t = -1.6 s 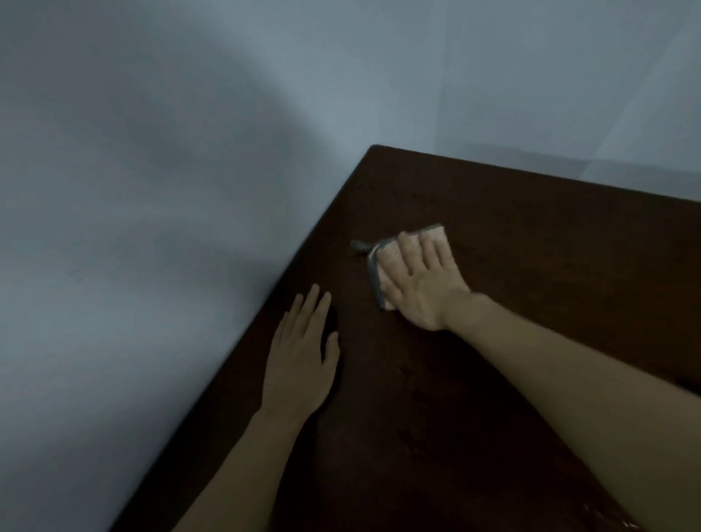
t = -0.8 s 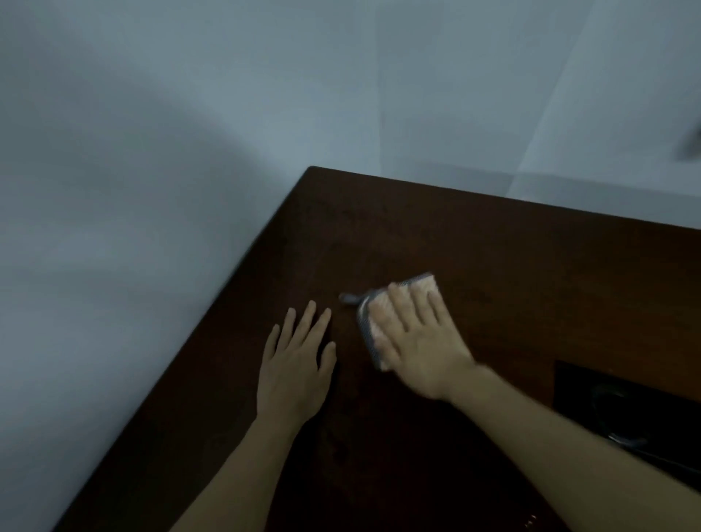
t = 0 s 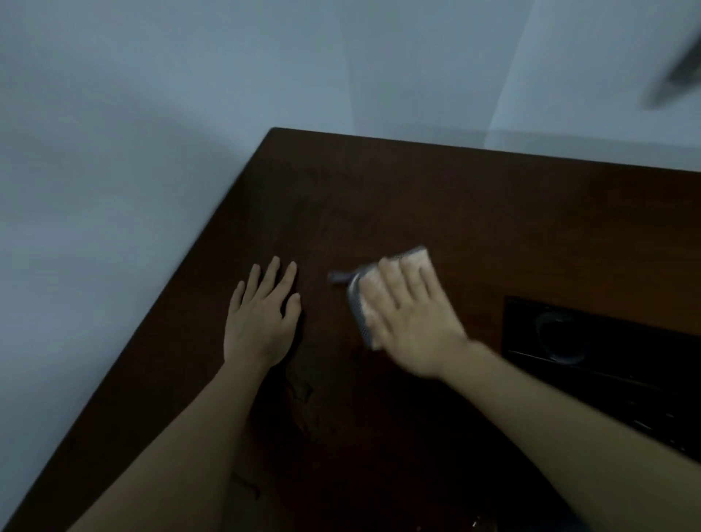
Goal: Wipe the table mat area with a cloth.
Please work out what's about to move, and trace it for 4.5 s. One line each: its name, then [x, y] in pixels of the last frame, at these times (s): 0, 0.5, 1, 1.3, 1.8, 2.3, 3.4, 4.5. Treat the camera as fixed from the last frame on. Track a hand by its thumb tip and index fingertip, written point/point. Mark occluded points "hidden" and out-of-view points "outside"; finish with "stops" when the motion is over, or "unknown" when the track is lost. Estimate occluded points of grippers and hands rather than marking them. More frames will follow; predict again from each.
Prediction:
pink cloth with gray trim: [394, 296] [456, 243] [392, 351] [486, 268] [459, 362] [551, 286] [526, 376] [638, 353]
left hand: [293, 293]/[290, 260] [295, 291]/[290, 259] [295, 291]/[290, 259] [296, 290]/[289, 258] [347, 296]/[346, 259] [447, 307]/[447, 268] [451, 308]/[445, 273] [460, 313]/[455, 275]
right hand: [374, 309]/[370, 270] [432, 250]/[436, 218] [375, 376]/[366, 327] [459, 275]/[469, 239] [435, 386]/[431, 333] [521, 290]/[528, 255] [493, 390]/[494, 332] [598, 343]/[616, 306]

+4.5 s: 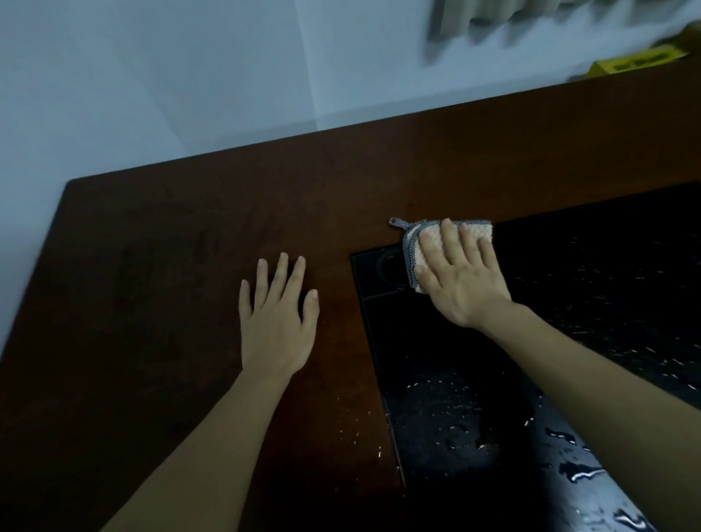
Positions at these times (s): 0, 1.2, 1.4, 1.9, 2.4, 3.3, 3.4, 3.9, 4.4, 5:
pink cloth with gray trim: [449, 257] [479, 257] [486, 192] [488, 245] [481, 294] [524, 265] [531, 226] [522, 296] [509, 252] [523, 200]
left hand: [310, 288]/[299, 256] [396, 275]/[383, 243] [394, 277]/[383, 245] [400, 276]/[384, 244] [400, 278]/[384, 244] [402, 280]/[393, 247] [401, 279]/[391, 246] [427, 271]/[407, 242] [445, 250]/[425, 225] [444, 250]/[426, 225]
right hand: [420, 262]/[426, 228] [473, 275]/[452, 239] [463, 203]/[461, 175] [477, 263]/[460, 224] [466, 319]/[452, 280] [509, 279]/[494, 245] [509, 232]/[505, 203] [517, 324]/[487, 276] [500, 271]/[478, 236] [508, 212]/[494, 188]

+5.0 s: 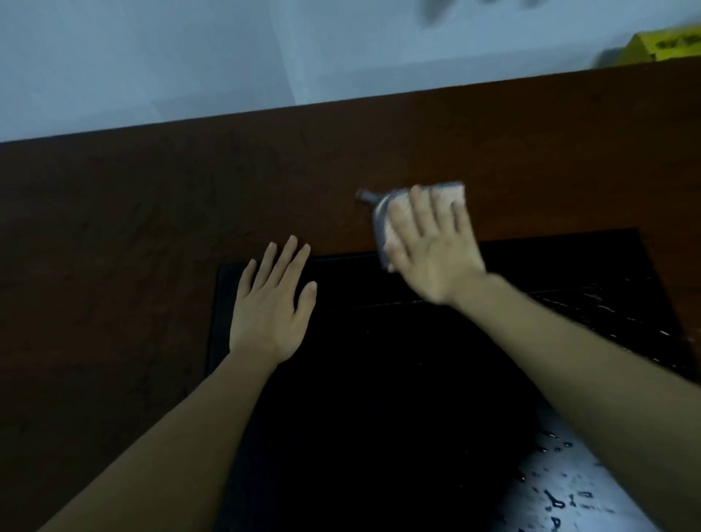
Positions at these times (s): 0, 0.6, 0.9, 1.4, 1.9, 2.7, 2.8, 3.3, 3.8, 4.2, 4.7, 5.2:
pink cloth with gray trim: [422, 226] [469, 212] [400, 343] [480, 235] [468, 278] [525, 254] [548, 220] [542, 321] [542, 248] [596, 242] [559, 346] [615, 247]
left hand: [309, 277]/[305, 244] [307, 278]/[305, 242] [304, 281]/[301, 242] [309, 284]/[309, 243] [310, 287]/[313, 245] [425, 276]/[418, 238] [432, 272]/[425, 235] [432, 256]/[417, 224] [432, 259]/[420, 225] [437, 259]/[426, 225] [475, 285]/[474, 244] [475, 287]/[478, 250]
right hand: [394, 241]/[399, 206] [431, 218]/[445, 182] [373, 370]/[374, 317] [441, 236]/[460, 202] [446, 296]/[447, 246] [501, 271]/[498, 221] [517, 235]/[521, 193] [531, 354]/[507, 300] [521, 262]/[515, 221] [574, 258]/[571, 210] [532, 372]/[525, 317] [578, 244]/[592, 209]

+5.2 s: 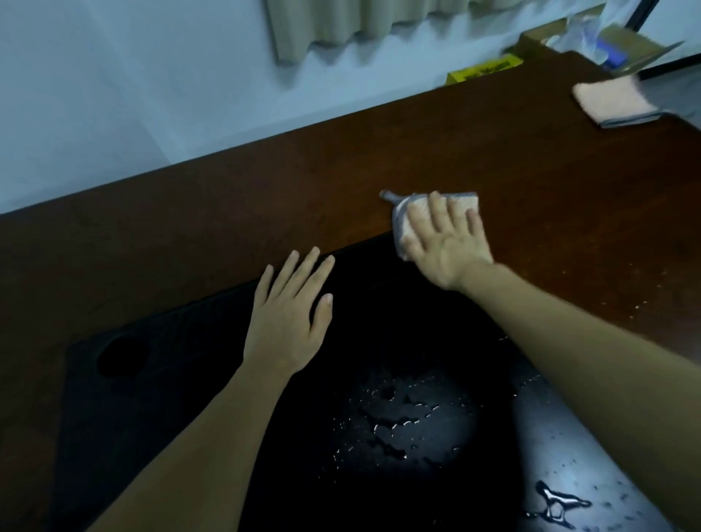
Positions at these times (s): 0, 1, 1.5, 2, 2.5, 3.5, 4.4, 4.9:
pink cloth with gray trim: [438, 228] [475, 294] [479, 203] [505, 167] [551, 265] [556, 190] [583, 180] [605, 208]
left hand: [326, 291]/[327, 259] [380, 266]/[365, 236] [410, 250]/[396, 222] [415, 247]/[400, 219] [416, 245]/[397, 221] [417, 249]/[401, 225] [515, 220]/[496, 201] [503, 225]/[494, 200]
right hand: [409, 233]/[415, 203] [464, 325]/[439, 279] [460, 215]/[449, 185] [487, 180]/[478, 153] [544, 290]/[516, 248] [529, 195]/[528, 169] [559, 189]/[555, 160] [604, 228]/[572, 195]

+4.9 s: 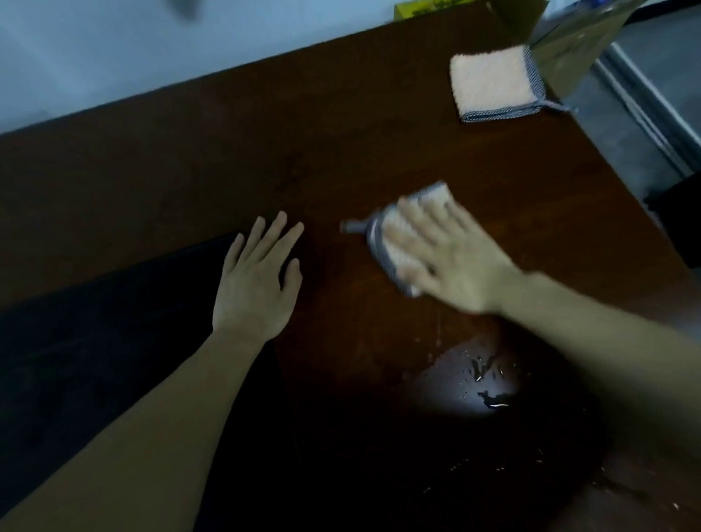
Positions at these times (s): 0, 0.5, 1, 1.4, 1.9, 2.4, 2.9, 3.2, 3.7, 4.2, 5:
pink cloth with gray trim: [416, 238] [388, 315] [426, 244] [412, 339] [422, 227] [465, 185] [500, 191] [484, 191] [533, 171] [515, 273] [609, 285]
left hand: [292, 255]/[295, 219] [292, 255]/[296, 221] [297, 255]/[298, 223] [305, 259]/[297, 222] [308, 260]/[296, 220] [387, 213]/[371, 181] [391, 207]/[379, 177] [397, 205]/[379, 179] [395, 206]/[378, 179] [401, 212]/[385, 181] [401, 212]/[388, 183]
right hand: [404, 265]/[390, 216] [371, 351]/[361, 298] [392, 254]/[402, 209] [398, 371]/[386, 314] [396, 244]/[395, 199] [440, 201]/[439, 159] [490, 218]/[469, 174] [463, 210]/[454, 173] [507, 184]/[505, 145] [501, 305]/[485, 257] [579, 303]/[582, 252]

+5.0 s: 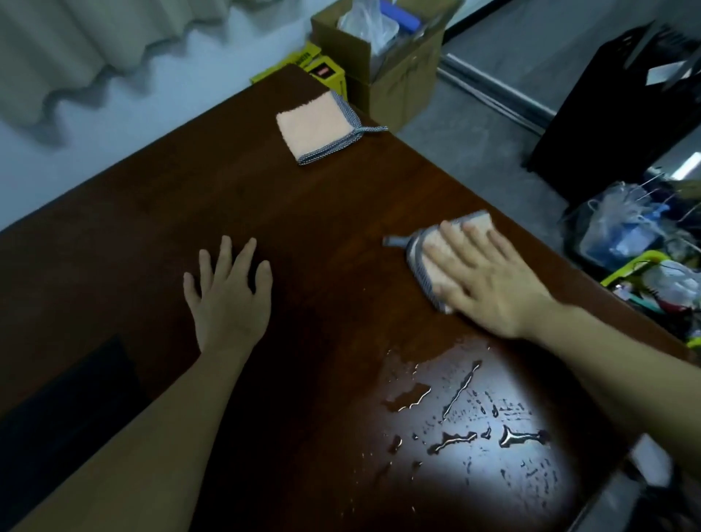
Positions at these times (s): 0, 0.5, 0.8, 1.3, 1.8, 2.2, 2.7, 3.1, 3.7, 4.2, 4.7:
pink cloth with gray trim: [456, 260] [372, 310] [418, 216] [366, 302] [326, 402] [292, 351] [208, 394] [193, 435] [129, 401] [87, 459] outside
left hand: [264, 262]/[250, 239] [260, 261]/[249, 239] [260, 258]/[250, 237] [218, 337]/[209, 303] [164, 442]/[146, 397] outside/[45, 494] outside outside outside outside outside
right hand: [437, 284]/[430, 239] [365, 344]/[344, 298] [391, 233]/[389, 196] [363, 337]/[333, 295] [317, 451]/[295, 396] [263, 382]/[255, 326] [204, 433]/[172, 385] [178, 481]/[144, 434] [110, 448]/[82, 408] [77, 513]/[40, 473] outside

